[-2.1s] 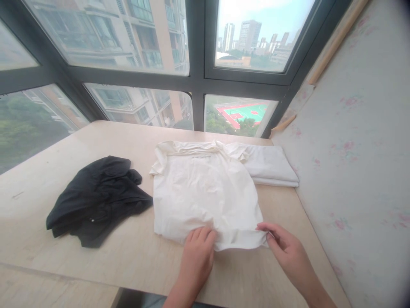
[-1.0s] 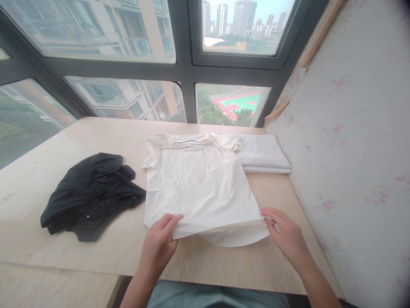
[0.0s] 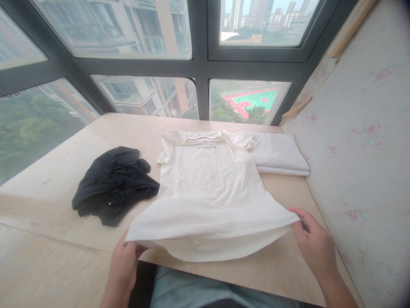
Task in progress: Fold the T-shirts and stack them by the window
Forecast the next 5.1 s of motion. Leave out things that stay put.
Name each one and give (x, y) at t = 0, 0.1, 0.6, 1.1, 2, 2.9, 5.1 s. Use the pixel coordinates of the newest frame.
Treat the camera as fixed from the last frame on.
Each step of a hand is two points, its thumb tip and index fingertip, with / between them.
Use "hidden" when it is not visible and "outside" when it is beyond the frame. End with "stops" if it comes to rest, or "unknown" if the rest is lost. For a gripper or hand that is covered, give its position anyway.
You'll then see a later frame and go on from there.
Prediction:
left hand: (142, 235)/(142, 223) (150, 237)/(147, 225) (144, 239)/(144, 230) (140, 252)/(136, 241) (162, 232)/(163, 230) (145, 239)/(145, 233) unknown
right hand: (297, 220)/(290, 212) (293, 220)/(286, 213) (287, 220)/(280, 213) (279, 219)/(272, 211) (248, 229)/(236, 222) (264, 225)/(257, 218) unknown

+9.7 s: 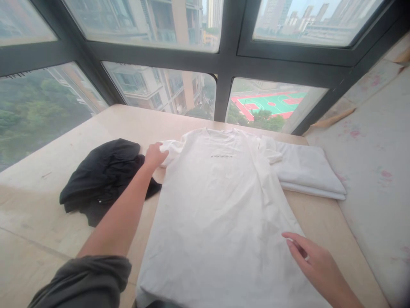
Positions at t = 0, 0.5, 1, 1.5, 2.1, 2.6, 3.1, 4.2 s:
white T-shirt with small chest print: (219, 214) (219, 207) (218, 206) (219, 207) (219, 209) (214, 207) (210, 206) (212, 204)
left hand: (167, 152)/(162, 146) (159, 146)/(156, 147) (159, 148)/(154, 149) (185, 146)/(185, 149) (193, 163)/(188, 153) (190, 160)/(186, 151) (188, 160)/(184, 150) (286, 279)/(284, 256)
right hand: (290, 244)/(283, 239) (270, 239)/(264, 236) (267, 233)/(263, 232) stops

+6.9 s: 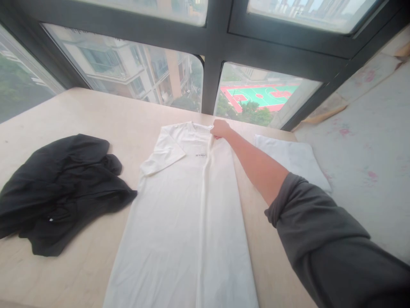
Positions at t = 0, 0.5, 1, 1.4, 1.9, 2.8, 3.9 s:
white T-shirt with small chest print: (186, 214) (189, 215) (190, 220) (193, 225) (198, 216) stops
right hand: (215, 133)/(215, 134) (206, 146)/(207, 143) (212, 188)/(212, 176) (214, 188)/(215, 174) (220, 179)/(220, 166) outside/(252, 306) (222, 282)/(211, 280)

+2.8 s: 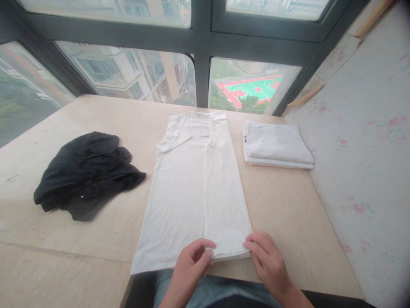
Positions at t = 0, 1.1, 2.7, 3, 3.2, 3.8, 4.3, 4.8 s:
white T-shirt with small chest print: (195, 187) (197, 188) (213, 183) (219, 186) (217, 188) (211, 187) stops
left hand: (214, 250)/(215, 250) (153, 249)/(150, 244) unknown
right hand: (254, 249)/(239, 243) (217, 234)/(208, 233) (176, 113)/(175, 108) (201, 118)/(201, 115) (201, 122)/(201, 117) (214, 144)/(211, 139) (202, 136)/(203, 134) (206, 138)/(202, 137)

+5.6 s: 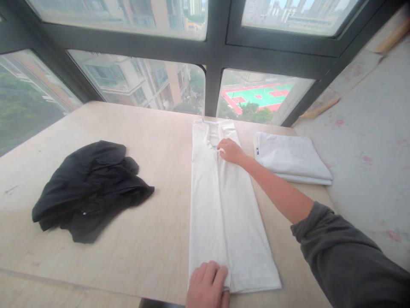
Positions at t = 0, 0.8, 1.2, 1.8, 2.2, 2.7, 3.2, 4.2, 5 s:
white T-shirt with small chest print: (224, 204) (224, 198) (225, 196) (227, 201) (227, 204) (226, 212) (228, 216) (230, 215) (233, 220)
left hand: (216, 292)/(225, 280) (227, 258)/(225, 232) (225, 254)/(223, 229) (227, 255)/(224, 229) (230, 263)/(228, 236) outside/(223, 297) outside/(227, 299) outside/(226, 306) outside
right hand: (222, 153)/(218, 152) (272, 288)/(262, 268) (278, 279)/(262, 274) (282, 285)/(268, 278) (258, 289)/(248, 287) outside/(257, 299) outside outside (301, 304)/(284, 303)

